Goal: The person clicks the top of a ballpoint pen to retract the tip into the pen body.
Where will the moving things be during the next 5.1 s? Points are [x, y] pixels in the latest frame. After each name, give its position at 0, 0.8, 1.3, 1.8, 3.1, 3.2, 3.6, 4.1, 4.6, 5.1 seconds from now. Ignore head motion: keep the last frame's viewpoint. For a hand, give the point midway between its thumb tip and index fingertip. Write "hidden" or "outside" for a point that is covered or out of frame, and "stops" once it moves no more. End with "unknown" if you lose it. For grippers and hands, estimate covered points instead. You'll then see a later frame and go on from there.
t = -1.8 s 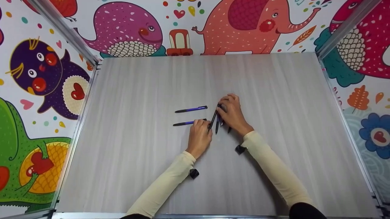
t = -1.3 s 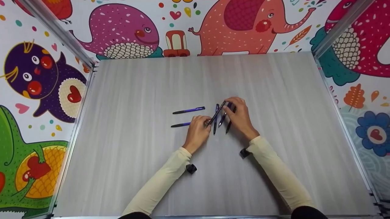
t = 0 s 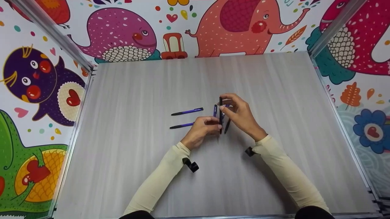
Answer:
black ballpoint pen: [221, 115] [219, 117] [220, 116] [221, 116] [221, 117] [221, 117] [220, 117] [218, 117] [215, 115] [210, 114]
left hand: [222, 127] [221, 129] [221, 128] [222, 128] [222, 128] [222, 127] [220, 130] [216, 128] [209, 125] [203, 122]

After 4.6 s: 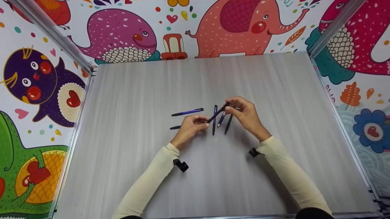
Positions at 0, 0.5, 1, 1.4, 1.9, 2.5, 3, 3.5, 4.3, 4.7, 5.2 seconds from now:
black ballpoint pen: [215, 116] [211, 114] [206, 113] [203, 113] [200, 112] [196, 110] [193, 107] stops
left hand: [209, 125] [203, 122] [199, 119] [196, 118] [193, 117] [188, 114] [186, 110] [184, 111] stops
right hand: [225, 108] [224, 110] [223, 112] [221, 113] [217, 114] [211, 111] [209, 110] stops

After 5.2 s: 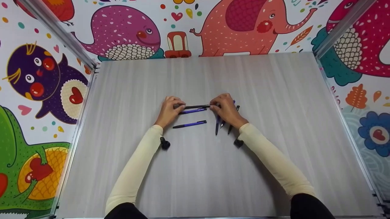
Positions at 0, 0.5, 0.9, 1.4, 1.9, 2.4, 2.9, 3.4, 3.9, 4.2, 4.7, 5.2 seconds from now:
blue pen with black grip: [218, 120] [218, 120] [218, 120] [218, 120] [218, 120] [218, 120] [218, 119] [218, 119] [220, 115] [223, 113] stops
left hand: [185, 108] [187, 107] [195, 111] [204, 118] [211, 121] [217, 124] [218, 127] [218, 128] [218, 124] [221, 122] [223, 122] [225, 124]
right hand: [210, 108] [216, 106] [220, 106] [221, 108] [221, 108] [219, 109] [219, 110] [219, 110] [224, 106] [230, 104] stops

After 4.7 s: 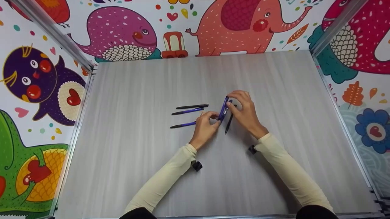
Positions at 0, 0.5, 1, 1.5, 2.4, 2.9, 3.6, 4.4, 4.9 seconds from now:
blue pen with black grip: [222, 112] [222, 113] [224, 115] [224, 116] [224, 118] [223, 120] [222, 118] [219, 116] [212, 112]
left hand: [220, 121] [222, 123] [225, 124] [225, 126] [225, 128] [224, 129] [220, 128] [214, 128] [204, 120]
right hand: [227, 102] [225, 103] [224, 105] [224, 107] [223, 111] [222, 113] [226, 108] stops

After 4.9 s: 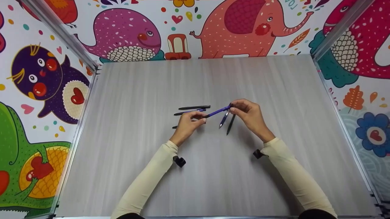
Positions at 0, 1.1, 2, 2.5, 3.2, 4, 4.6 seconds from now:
blue pen with black grip: [214, 113] [203, 107] [198, 103] stops
left hand: [206, 121] [195, 111] [190, 106] [188, 106] [188, 106] [187, 105] [190, 103]
right hand: [231, 110] [220, 109] [215, 107] [211, 108] [211, 107] [213, 106] [230, 103]

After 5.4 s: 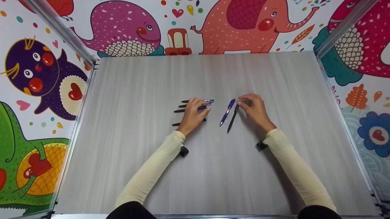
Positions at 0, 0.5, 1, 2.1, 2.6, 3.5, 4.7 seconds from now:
blue and silver pen: [227, 113] [227, 113] [227, 113] [227, 110] [228, 109] [232, 107] [232, 111]
left hand: [209, 109] [218, 115] [224, 118] [226, 119] [225, 120] [225, 117] [228, 123]

